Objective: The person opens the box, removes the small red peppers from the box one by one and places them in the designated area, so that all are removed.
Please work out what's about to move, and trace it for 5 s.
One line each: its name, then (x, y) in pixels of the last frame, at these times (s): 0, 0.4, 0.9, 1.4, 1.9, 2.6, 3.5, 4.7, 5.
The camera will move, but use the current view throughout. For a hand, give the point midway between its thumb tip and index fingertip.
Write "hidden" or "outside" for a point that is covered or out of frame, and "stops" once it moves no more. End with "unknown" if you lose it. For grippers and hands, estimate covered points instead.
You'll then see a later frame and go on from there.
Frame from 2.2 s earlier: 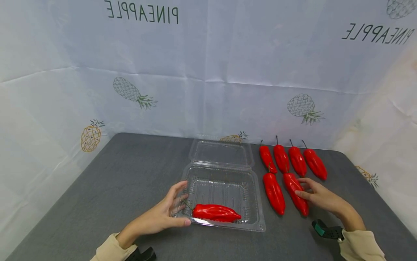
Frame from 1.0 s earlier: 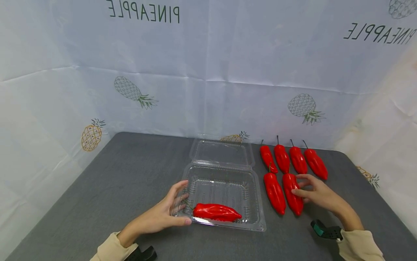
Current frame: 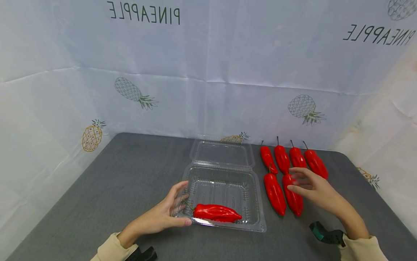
small red pepper: (216, 213) (216, 213) (216, 213) (216, 213) (216, 213) (216, 213) (216, 212) (217, 209) (219, 204)
right hand: (291, 180) (284, 181) (275, 183) (261, 190) (247, 198) (226, 208) (212, 214) (212, 212) (215, 206)

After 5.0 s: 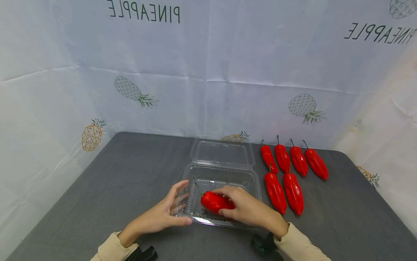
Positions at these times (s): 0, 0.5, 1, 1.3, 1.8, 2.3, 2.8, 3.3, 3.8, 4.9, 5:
small red pepper: (220, 204) (226, 197) (235, 192) (241, 191) (251, 188) (260, 191) (272, 191) (287, 186) (295, 186) (313, 189) (313, 190)
right hand: (216, 205) (222, 196) (232, 189) (239, 187) (248, 184) (259, 185) (272, 184) (287, 180) (297, 179) (316, 181) (316, 182)

